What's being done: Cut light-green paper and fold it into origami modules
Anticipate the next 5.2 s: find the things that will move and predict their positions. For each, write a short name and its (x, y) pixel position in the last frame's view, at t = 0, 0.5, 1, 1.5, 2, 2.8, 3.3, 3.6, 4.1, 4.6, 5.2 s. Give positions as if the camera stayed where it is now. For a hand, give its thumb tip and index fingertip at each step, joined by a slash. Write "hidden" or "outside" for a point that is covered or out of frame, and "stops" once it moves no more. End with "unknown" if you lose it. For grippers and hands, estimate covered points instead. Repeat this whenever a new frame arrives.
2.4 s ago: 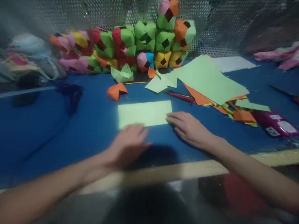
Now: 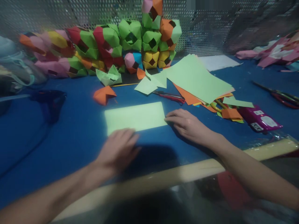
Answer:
left hand: (136, 145)/(138, 138) (137, 145)/(138, 139) (142, 152)/(140, 140) (145, 157)/(142, 141) (145, 156)/(141, 142) (153, 165)/(147, 141) stops
right hand: (174, 121)/(164, 122) (170, 126)/(159, 127) (164, 132)/(154, 132) (164, 133)/(155, 133) (164, 133)/(156, 132) (161, 129)/(152, 130) (115, 122)/(104, 124) (118, 106)/(107, 107) (122, 134)/(109, 125) (121, 136)/(109, 121) (115, 131)/(110, 118)

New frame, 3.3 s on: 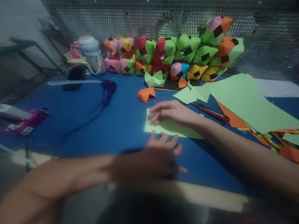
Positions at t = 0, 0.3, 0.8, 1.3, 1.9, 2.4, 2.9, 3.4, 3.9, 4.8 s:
folded light-green paper sheet: (174, 125) (174, 124) (173, 123) (172, 123) (171, 122) (172, 122) (173, 122) (173, 123) (173, 123) (170, 121)
right hand: (158, 118)/(148, 117) (165, 104)/(155, 103) (157, 131)/(147, 118) (155, 132)/(146, 115) (153, 126)/(148, 113) unknown

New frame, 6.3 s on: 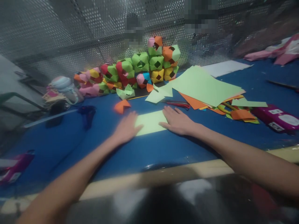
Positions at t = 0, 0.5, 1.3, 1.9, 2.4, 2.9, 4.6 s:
folded light-green paper sheet: (149, 123) (148, 124) (150, 122) (146, 124) (135, 87) (100, 61) (108, 73)
left hand: (143, 125)/(137, 115) (142, 125)/(137, 115) (143, 124)/(138, 114) (137, 121)/(136, 114) (108, 102)/(111, 102) (64, 90)/(69, 92) (79, 98)/(79, 99)
right hand: (159, 123)/(162, 111) (150, 129)/(153, 115) (203, 124)/(214, 112) (209, 128)/(209, 114) (195, 141)/(186, 122) (118, 144)/(114, 128) unknown

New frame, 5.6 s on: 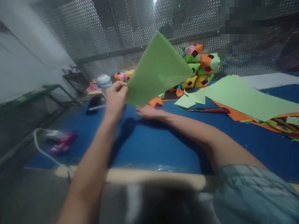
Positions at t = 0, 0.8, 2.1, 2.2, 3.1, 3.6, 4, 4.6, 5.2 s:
folded light-green paper sheet: (156, 72) (162, 76) (178, 117) (178, 115) (177, 119) stops
red utility knife: (212, 111) (212, 111) (212, 111) (212, 111) (208, 109) (216, 114) (221, 115) stops
left hand: (127, 90)/(129, 91) (131, 92)/(132, 93) (160, 117)/(163, 115) (159, 115)/(159, 115) (168, 123)/(164, 121) (172, 124)/(167, 116) (181, 133)/(177, 125) (184, 148)/(184, 136) (190, 148)/(189, 135)
right hand: (134, 117)/(133, 115) (148, 119)/(143, 123) (199, 109)/(204, 112) (201, 108)/(202, 110) (212, 110)/(208, 109) (220, 116)/(219, 116) (200, 136)/(192, 125) (201, 138)/(194, 129) (188, 137)/(183, 129)

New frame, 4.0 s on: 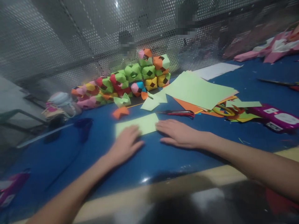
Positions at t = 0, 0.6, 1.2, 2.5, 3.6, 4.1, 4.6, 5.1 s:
left hand: (143, 142)/(142, 133) (149, 156)/(150, 144) (154, 156)/(153, 141) (149, 153)/(151, 141) (151, 154)/(153, 143) (153, 151)/(150, 142) (147, 148)/(138, 145) (128, 139)/(121, 146)
right hand: (160, 141)/(155, 130) (163, 142)/(157, 133) (151, 145)/(148, 136) (151, 148)/(153, 140) (152, 145)/(157, 146) (154, 145)/(157, 144) (155, 146)/(160, 143) (162, 143)/(170, 142)

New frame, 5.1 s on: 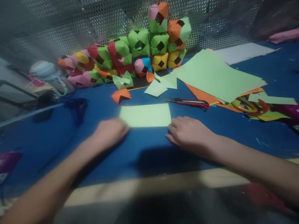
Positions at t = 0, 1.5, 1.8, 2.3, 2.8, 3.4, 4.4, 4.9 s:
folded light-green paper sheet: (145, 116) (141, 110) (141, 109) (141, 107) (141, 108) (145, 112) stops
red utility knife: (189, 103) (183, 105) (185, 92) (183, 97) (185, 106) (190, 114) (190, 120) (191, 123)
left hand: (128, 127)/(120, 133) (145, 124)/(140, 101) (145, 123)/(139, 101) (144, 121)/(140, 98) (142, 121)/(138, 100) (150, 120)/(154, 112) (149, 119)/(155, 115) (150, 120)/(155, 115)
right hand: (167, 135)/(174, 134) (189, 107)/(183, 108) (191, 98)/(185, 97) (187, 99)/(182, 99) (191, 106)/(186, 110) (201, 114)/(192, 118) unknown

